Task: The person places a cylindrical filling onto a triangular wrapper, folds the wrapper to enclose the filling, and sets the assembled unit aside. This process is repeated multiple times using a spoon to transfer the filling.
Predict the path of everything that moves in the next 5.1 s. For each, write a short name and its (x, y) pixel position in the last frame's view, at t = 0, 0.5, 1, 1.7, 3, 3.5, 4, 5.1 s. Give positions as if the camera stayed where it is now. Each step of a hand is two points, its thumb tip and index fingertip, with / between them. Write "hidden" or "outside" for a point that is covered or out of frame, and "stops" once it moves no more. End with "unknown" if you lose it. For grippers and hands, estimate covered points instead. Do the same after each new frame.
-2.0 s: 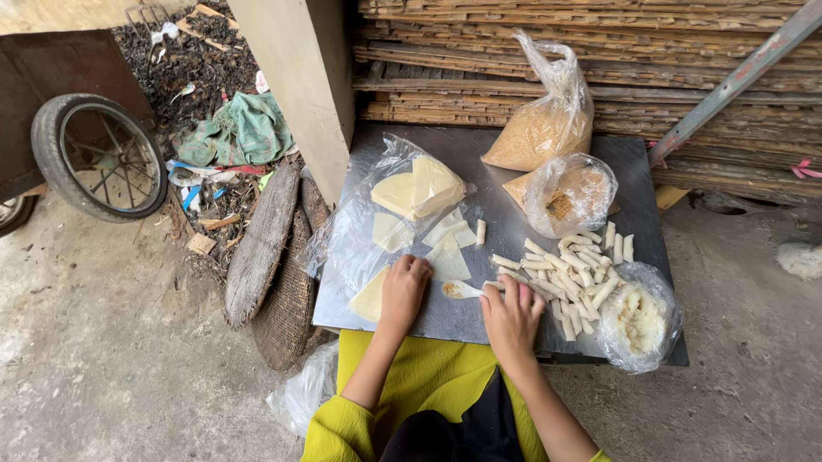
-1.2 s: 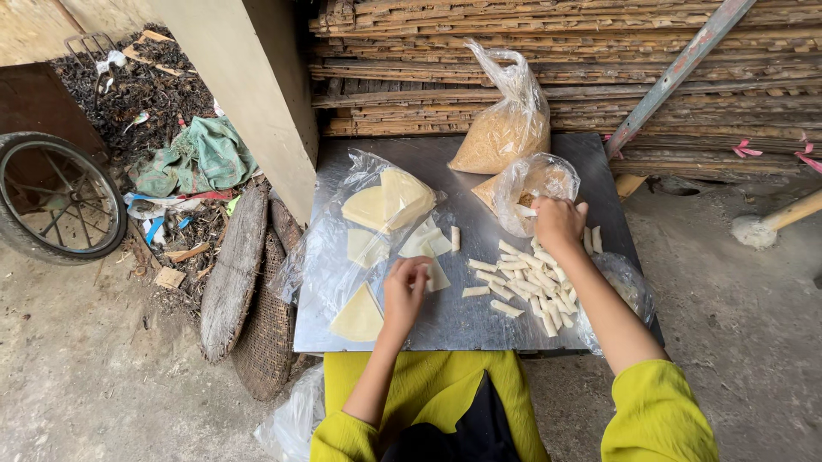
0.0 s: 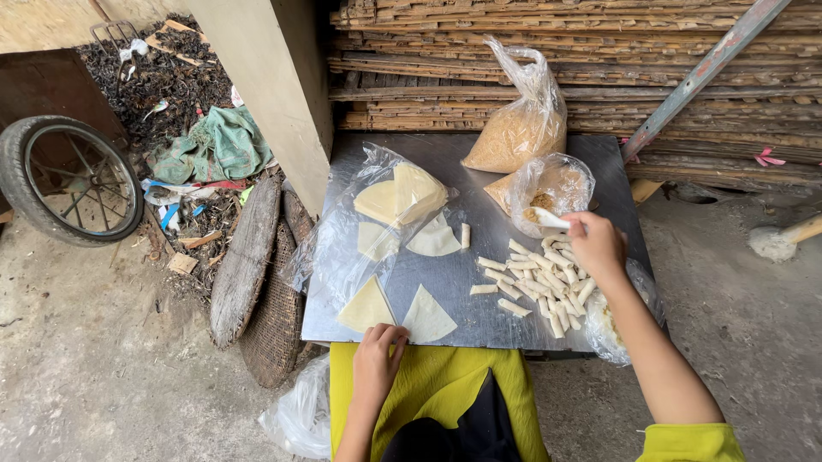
white plastic spoon: (551, 219) (527, 200) (540, 193) (547, 202) (423, 324) (432, 318) (429, 323) (470, 314)
right hand: (574, 224)/(566, 222) (535, 201)/(526, 198) (551, 202)/(546, 198) (570, 204)/(562, 204) (450, 328)/(442, 321) (459, 324)/(453, 317) (452, 328)/(449, 319) (440, 338)/(449, 327)

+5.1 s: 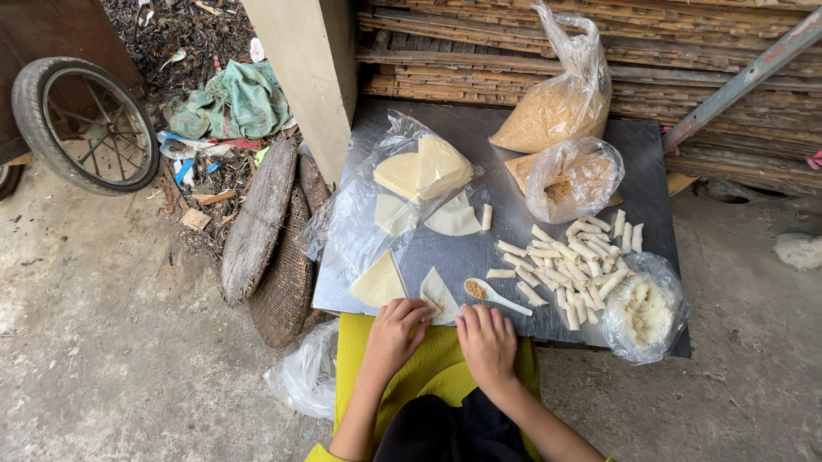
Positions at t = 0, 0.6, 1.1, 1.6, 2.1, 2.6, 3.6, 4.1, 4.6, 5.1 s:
triangular pastry wrapper: (438, 296) (433, 296) (433, 288) (432, 287) (433, 286) (432, 283) (431, 283) (431, 284) (431, 279) (502, 244)
left hand: (426, 323)/(430, 309) (424, 328)/(425, 316) (425, 300)/(424, 294) (426, 301)/(427, 295) (426, 298)/(424, 293) (427, 294)/(425, 287) (426, 290)/(423, 284) (423, 288)/(425, 276) (422, 287)/(424, 272) (419, 279)/(422, 266)
right hand: (456, 317)/(466, 308) (432, 327)/(437, 307) (435, 301)/(439, 297) (434, 305)/(436, 297) (433, 305)/(434, 292) (436, 296)/(435, 289) (432, 293)/(435, 284) (433, 288)/(437, 276) (425, 296)/(436, 272) (500, 254)/(508, 235)

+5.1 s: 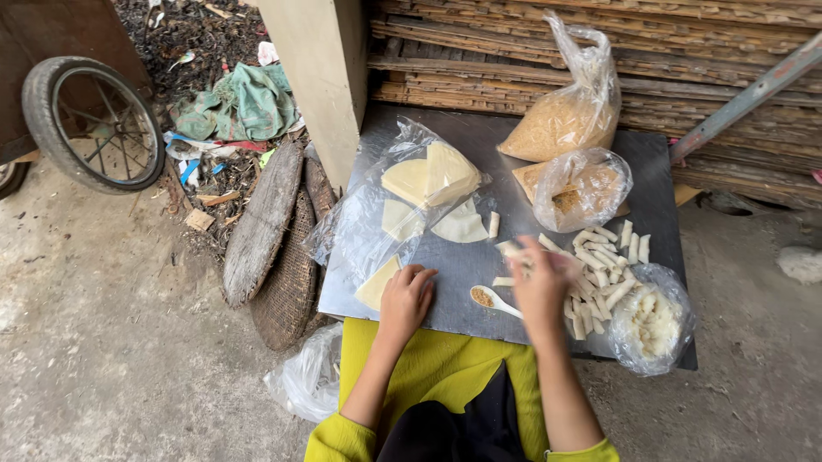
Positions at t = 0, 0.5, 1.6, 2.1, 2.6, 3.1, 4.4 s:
white plastic spoon: (493, 300) (493, 300) (520, 310) (495, 310) (492, 311) (487, 307) (539, 310)
triangular pastry wrapper: (460, 225) (473, 225) (475, 295) (474, 304) stops
left hand: (429, 285)/(433, 272) (458, 240)/(456, 235) (461, 316)/(463, 314) (450, 322)/(448, 304) (444, 312)/(443, 305) (457, 313)/(456, 301) (464, 327)/(468, 315)
right hand: (511, 262)/(520, 244) (527, 309)/(535, 301) (536, 321)/(535, 319) (509, 320)/(511, 311) (506, 330)/(501, 320) (505, 327)/(505, 319) (475, 333)/(480, 311)

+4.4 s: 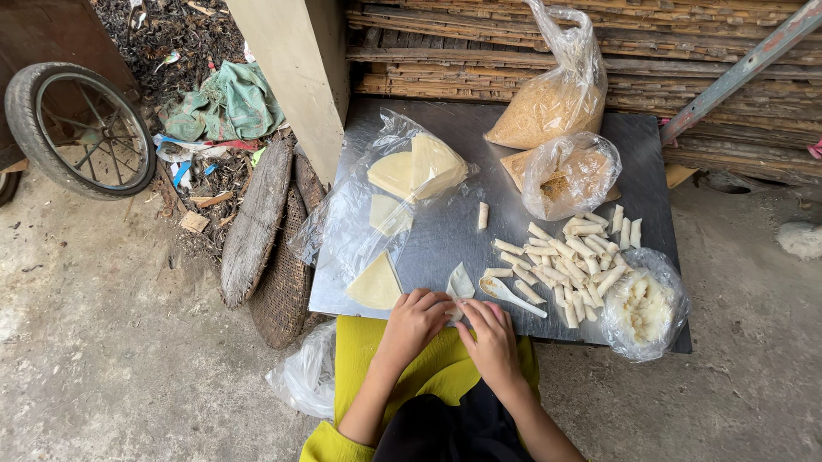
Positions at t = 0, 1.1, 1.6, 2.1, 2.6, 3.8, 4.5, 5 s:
triangular pastry wrapper: (459, 293) (457, 283) (455, 279) (456, 279) (455, 276) (482, 245) hidden hidden
left hand: (446, 318)/(449, 305) (451, 299)/(454, 291) (452, 294)/(451, 284) (449, 286)/(447, 280) (443, 284)/(443, 275) (395, 296)/(395, 287) (389, 308)/(387, 305) (379, 310)/(373, 293)
right hand: (458, 323)/(462, 300) (461, 296)/(461, 288) (460, 295)/(461, 287) (456, 292)/(460, 281) (458, 287)/(459, 279) (484, 252)/(481, 240) (452, 297)/(449, 275) (441, 224)/(444, 220)

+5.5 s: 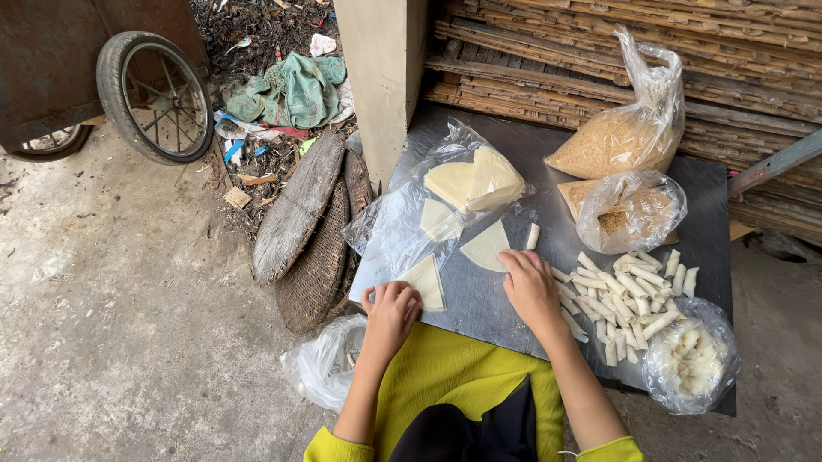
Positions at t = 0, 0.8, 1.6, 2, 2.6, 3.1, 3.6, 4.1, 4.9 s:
small stack of triangular wrappers: (423, 284) (421, 284) (421, 284) (427, 287) (429, 301) (442, 320) (454, 313) (452, 311) (459, 314)
thin triangular wrapper: hidden (454, 246) (480, 268) (484, 262) stops
thin triangular wrapper: hidden hidden hidden hidden hidden (450, 323) (480, 272) stops
left hand: (419, 304)/(416, 298) (420, 301)/(397, 267) (402, 290)/(396, 272) (410, 292)/(405, 286) (432, 309)/(430, 300) (441, 313)/(439, 303) (443, 323)/(445, 310) (452, 324)/(451, 311) (450, 316)/(448, 309)
right hand: (506, 273)/(500, 252) (472, 237)/(472, 230) (497, 287)/(498, 282) (442, 317)/(446, 296) (441, 312)/(439, 306) (455, 310)/(452, 304) (486, 273)/(482, 262) (470, 295)/(469, 287) (464, 314)/(463, 300)

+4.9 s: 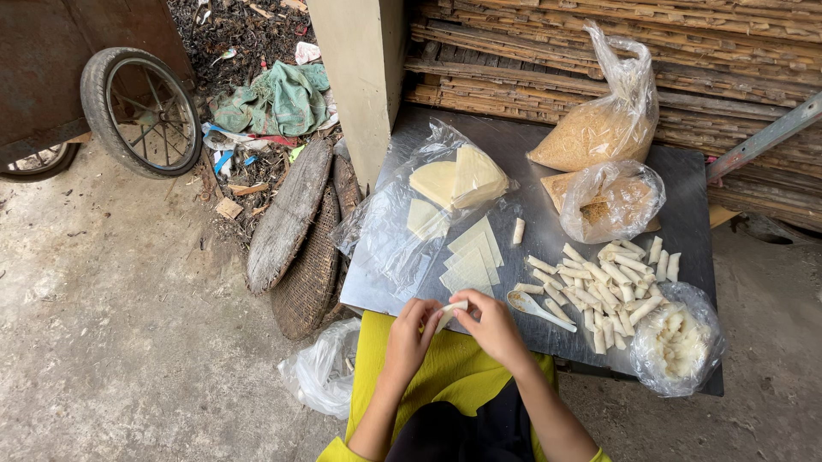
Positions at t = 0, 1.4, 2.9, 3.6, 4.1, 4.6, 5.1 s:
small stack of triangular wrappers: (448, 312) (461, 294) (474, 308) stops
left hand: (439, 314)/(437, 306) (438, 306)/(442, 299) (438, 309)/(444, 303) (458, 314)/(452, 298) (447, 305)/(441, 301) (477, 308)/(454, 267) (478, 308)/(452, 267)
right hand: (454, 312)/(452, 297) (480, 316)/(478, 309) (698, 374)/(687, 343) (502, 299)/(480, 280) (495, 296)/(475, 277) (499, 298)/(475, 265) (505, 292)/(477, 253)

